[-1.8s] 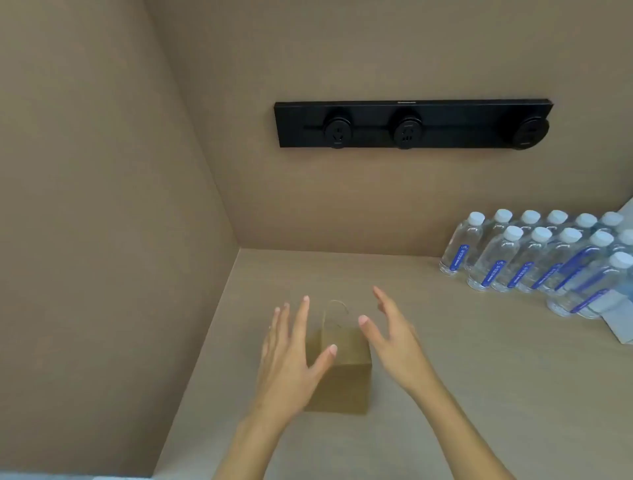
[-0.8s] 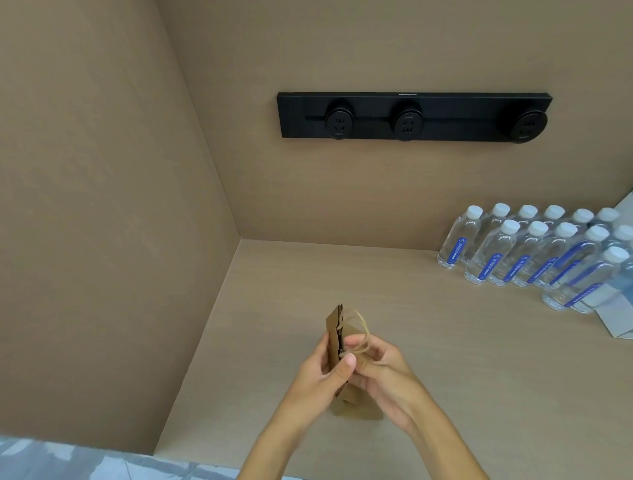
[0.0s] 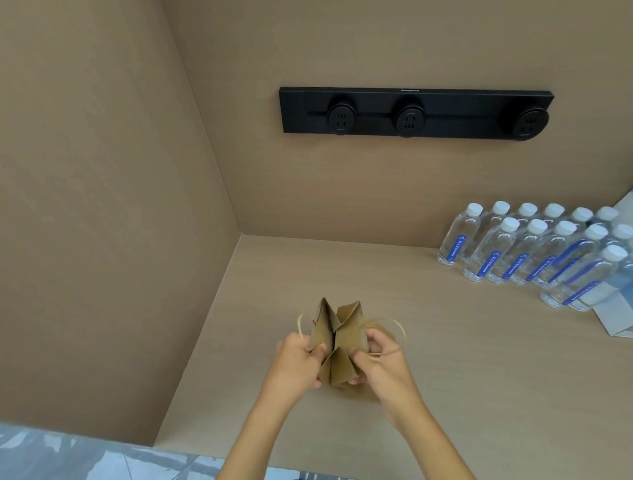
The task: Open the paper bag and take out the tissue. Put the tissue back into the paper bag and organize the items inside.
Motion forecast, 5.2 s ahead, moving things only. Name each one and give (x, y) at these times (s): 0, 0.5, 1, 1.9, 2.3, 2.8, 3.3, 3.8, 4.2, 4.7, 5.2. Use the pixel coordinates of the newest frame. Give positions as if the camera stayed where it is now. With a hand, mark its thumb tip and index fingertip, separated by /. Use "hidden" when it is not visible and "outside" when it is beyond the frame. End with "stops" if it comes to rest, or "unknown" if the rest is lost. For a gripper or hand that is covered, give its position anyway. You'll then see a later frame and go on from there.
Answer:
brown paper bag: (340, 348) (330, 351) (343, 359) (353, 370) (354, 365) (344, 392) (344, 392) (344, 392) (344, 392) (336, 387) (345, 377)
white tissue: hidden (328, 339) (328, 339) (334, 370) (336, 382) (345, 341) (357, 331) (360, 327) (364, 336) (357, 363) (356, 363)
left hand: (321, 345)/(319, 362) (289, 318)/(286, 323) (329, 347)/(311, 353) (312, 382)/(320, 324) (308, 369)/(316, 320) (300, 338)/(310, 319) (349, 331)/(344, 298) (345, 322)/(341, 317) (362, 305)/(358, 314) (325, 348)/(334, 340) (306, 388)/(317, 340)
right hand: (352, 354)/(348, 343) (353, 383)/(353, 350) (385, 355)/(386, 364) (362, 404)/(346, 393) (346, 371)/(331, 372) (373, 333)/(373, 330) (377, 338)/(386, 288) (389, 324)/(396, 321) (378, 290)/(386, 280) (358, 353)/(342, 337) (365, 353)/(372, 360)

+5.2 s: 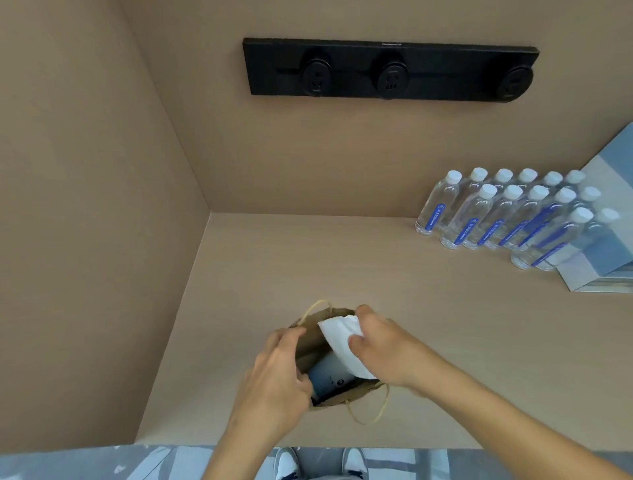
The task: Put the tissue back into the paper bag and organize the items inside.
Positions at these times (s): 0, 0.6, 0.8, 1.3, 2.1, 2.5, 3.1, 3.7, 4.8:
blue-gray cylindrical cup: (329, 375) (329, 375) (323, 377) (309, 382) (309, 373) (310, 370) (308, 376) (314, 379) (333, 376)
left hand: (296, 373)/(304, 323) (293, 398)/(312, 324) (294, 391)/(307, 321) (297, 388)/(305, 322) (299, 385)/(300, 320) (297, 383)/(299, 319) (297, 379)/(300, 317) stops
right hand: (356, 333)/(364, 339) (303, 370)/(300, 371) (303, 384)/(303, 381) (327, 374)/(323, 367) (336, 370)/(332, 366) (336, 367)/(329, 365) (344, 362)/(337, 368) (350, 371)/(349, 377) (362, 362)/(364, 360)

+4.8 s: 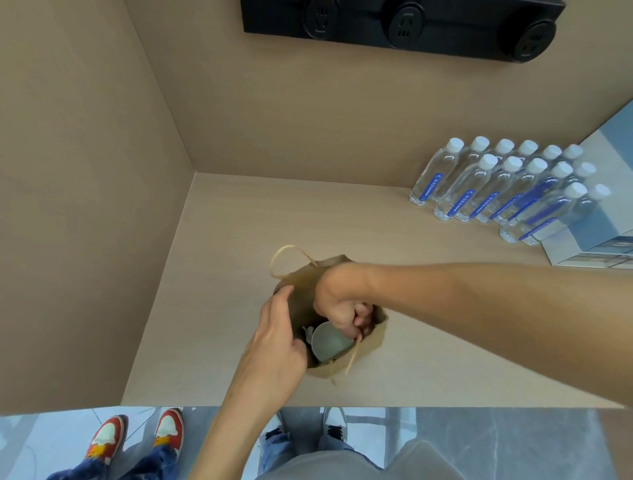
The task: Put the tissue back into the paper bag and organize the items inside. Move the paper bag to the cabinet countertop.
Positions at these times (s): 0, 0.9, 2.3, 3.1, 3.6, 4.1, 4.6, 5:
brown paper bag: (330, 319) (349, 316) (342, 330) (335, 328) (404, 360) outside outside outside
left hand: (291, 340)/(293, 282) (302, 339)/(319, 277) (315, 309)/(328, 308) (312, 319)/(301, 331) (379, 340)/(368, 349) outside outside outside
right hand: (357, 327)/(361, 325) (350, 336)/(344, 334) (365, 301)/(363, 309) (362, 318)/(360, 312) (435, 361)/(434, 365) outside outside outside

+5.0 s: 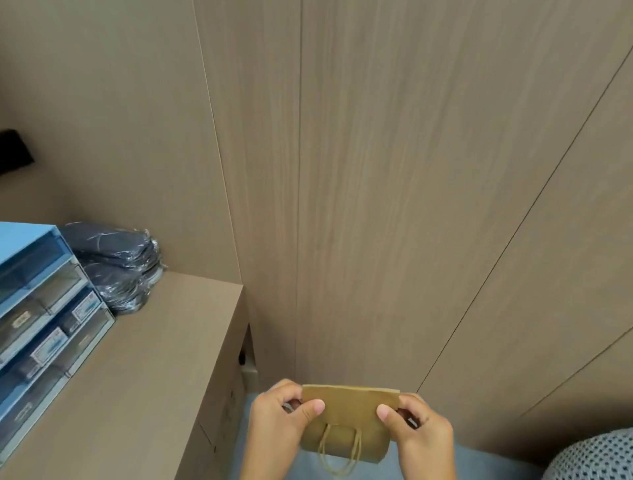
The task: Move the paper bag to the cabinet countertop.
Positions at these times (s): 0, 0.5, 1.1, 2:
brown paper bag: (348, 421) (264, 293) (127, 345) (115, 337)
left hand: (322, 406)/(310, 414) (246, 299)/(244, 304) (101, 358)/(103, 372) (95, 350)/(83, 352)
right hand: (375, 412)/(376, 411) (278, 283)/(276, 281) (130, 325)/(132, 324) (119, 319)/(104, 313)

